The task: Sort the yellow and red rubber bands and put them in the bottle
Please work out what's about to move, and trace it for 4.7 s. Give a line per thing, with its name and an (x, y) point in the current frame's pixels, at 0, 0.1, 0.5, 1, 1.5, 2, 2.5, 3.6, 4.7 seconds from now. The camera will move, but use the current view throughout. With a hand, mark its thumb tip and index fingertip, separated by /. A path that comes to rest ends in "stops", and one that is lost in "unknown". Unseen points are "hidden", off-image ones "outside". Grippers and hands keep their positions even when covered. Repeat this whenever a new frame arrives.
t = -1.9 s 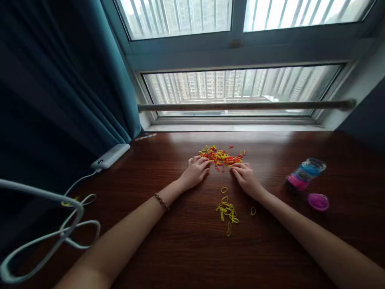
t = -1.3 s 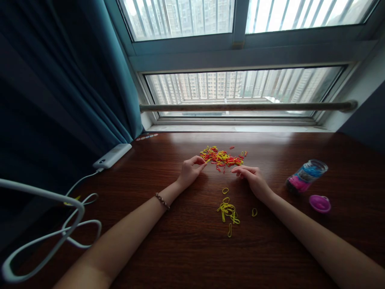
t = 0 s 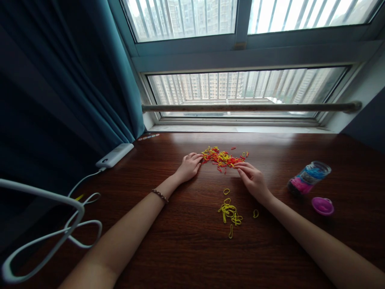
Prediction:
yellow rubber band: hidden hidden (203, 156) (202, 161) (222, 207) (217, 233) stops
yellow rubber band: (233, 166) (230, 173) (229, 186) hidden hidden hidden hidden hidden hidden
yellow rubber band: hidden hidden hidden hidden (243, 165) (243, 165) (242, 165) (229, 188) hidden
left hand: (200, 163)/(205, 158) (200, 164)/(205, 158) (202, 162)/(206, 158) (202, 160)/(200, 159) (223, 208)/(226, 207) (198, 159)/(200, 159) (201, 165)/(207, 159) (198, 161)/(200, 159) (204, 164)/(207, 165)
right hand: (240, 170)/(233, 168) (239, 171)/(233, 176) (236, 176)/(232, 187) (236, 176)/(232, 184) (248, 167)/(244, 163) (247, 170)/(241, 166) (248, 169)/(240, 165) (231, 186)/(231, 186) (242, 169)/(238, 173)

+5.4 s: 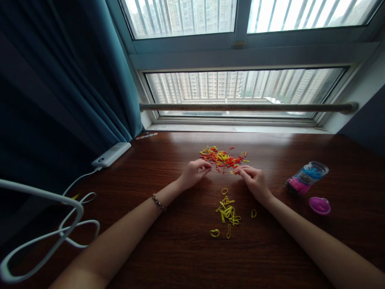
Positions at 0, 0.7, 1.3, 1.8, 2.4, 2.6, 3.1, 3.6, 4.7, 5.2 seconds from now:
yellow rubber band: hidden hidden hidden hidden hidden hidden hidden hidden (208, 165) (217, 171)
yellow rubber band: (233, 172) (226, 189) hidden hidden hidden hidden hidden hidden hidden hidden
left hand: (211, 171)/(213, 171) (205, 165)/(207, 159) (206, 166)/(208, 159) (201, 161)/(205, 159) (199, 159)/(199, 158) (199, 157)/(198, 155) (195, 155)/(198, 154) (197, 156)/(198, 154) (209, 166)/(209, 165) (214, 173)/(218, 173)
right hand: (240, 170)/(235, 175) (232, 179)/(229, 190) (237, 171)/(233, 179) (237, 171)/(232, 179) (236, 171)/(232, 179) (237, 171)/(232, 179) (239, 169)/(234, 175) (238, 172)/(233, 171) (244, 170)/(238, 168) (246, 167)/(242, 169)

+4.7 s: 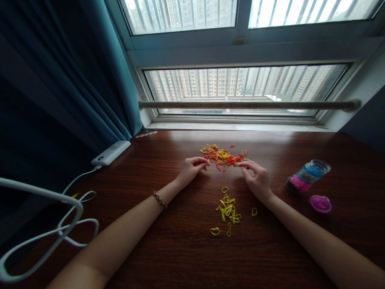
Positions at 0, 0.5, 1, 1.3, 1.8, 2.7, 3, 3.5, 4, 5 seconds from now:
yellow rubber band: (208, 163) (217, 169) (208, 215) stops
yellow rubber band: hidden hidden hidden (203, 150) (220, 188) hidden hidden hidden hidden hidden
left hand: (209, 164)/(209, 163) (215, 172)/(218, 172) (202, 161)/(202, 153) (202, 159)/(203, 151) (217, 178)/(218, 184) (202, 160)/(206, 153) (203, 160)/(208, 153) (205, 163)/(211, 155) (204, 162)/(209, 153) (219, 190)/(233, 186)
right hand: (245, 168)/(238, 166) (247, 165)/(243, 167) (249, 161)/(243, 162) (249, 161)/(245, 162) (254, 159)/(248, 160) (240, 156)/(239, 153) (241, 156)/(239, 155) (241, 155)/(237, 152) (242, 153)/(237, 158) (249, 154)/(244, 153)

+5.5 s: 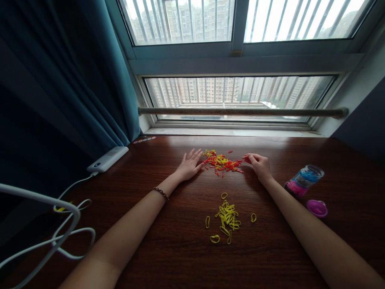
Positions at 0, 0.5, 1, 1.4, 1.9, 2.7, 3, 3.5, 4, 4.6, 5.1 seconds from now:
yellow rubber band: hidden hidden (229, 178) (231, 192) stops
yellow rubber band: hidden hidden hidden hidden hidden hidden hidden (237, 161) (238, 157) (229, 163) hidden
left hand: (204, 164)/(204, 153) (204, 162)/(205, 155) (206, 162)/(205, 154) (208, 163)/(210, 160) (235, 220)/(238, 222) (221, 179)/(229, 178) (199, 152)/(204, 150) (205, 153)/(208, 149) (204, 153)/(205, 153) stops
right hand: (249, 155)/(244, 157) (244, 158)/(241, 160) (233, 167)/(231, 178) (238, 161)/(235, 167) (239, 159)/(235, 161) (236, 160)/(233, 167) (240, 158)/(235, 164) (238, 162)/(238, 162) (239, 161)/(238, 157) (232, 165)/(229, 164) (230, 172)/(226, 175)

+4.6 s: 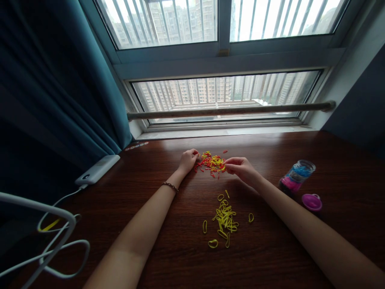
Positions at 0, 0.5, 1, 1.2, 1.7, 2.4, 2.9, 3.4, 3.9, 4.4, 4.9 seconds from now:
yellow rubber band: hidden hidden (217, 177) (218, 184) (217, 178) (217, 178) (218, 178) (217, 179) (255, 230) (260, 233) (260, 233)
left hand: (199, 154)/(199, 155) (198, 154)/(199, 155) (215, 176)/(216, 175) (218, 177)/(220, 177) (198, 156)/(202, 152) (202, 158)/(206, 155) (200, 156)/(204, 155) (201, 155)/(200, 154) (202, 154)/(201, 152) (218, 189)/(226, 185) (200, 158)/(203, 158)
right hand: (226, 166)/(223, 165) (225, 174)/(220, 177) (229, 166)/(226, 164) (229, 167)/(226, 164) (233, 162)/(231, 162) (230, 160)/(228, 159) (219, 180)/(221, 179) (220, 180)/(219, 178) (222, 178)/(221, 180) (233, 159)/(232, 159) (226, 167)/(221, 164)

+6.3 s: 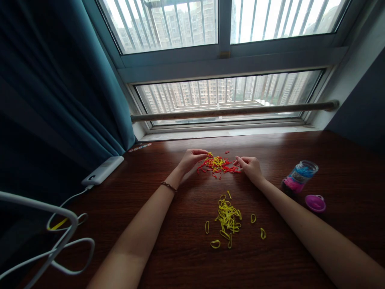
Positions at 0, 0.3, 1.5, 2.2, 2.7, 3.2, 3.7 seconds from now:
yellow rubber band: (210, 155) (219, 184) hidden hidden hidden hidden hidden
yellow rubber band: hidden hidden hidden hidden hidden (201, 157) (218, 185)
left hand: (207, 156)/(209, 154) (215, 180)/(219, 178) (204, 159)/(208, 154) (203, 157)/(206, 155) (205, 159)/(207, 158) (202, 157)/(203, 155) (220, 178)/(221, 183)
right hand: (236, 157)/(234, 165) (232, 162)/(232, 168) (235, 163)/(234, 164) (237, 159)/(236, 159) (236, 159)/(235, 158) (228, 188)/(221, 189) (222, 169)/(217, 161)

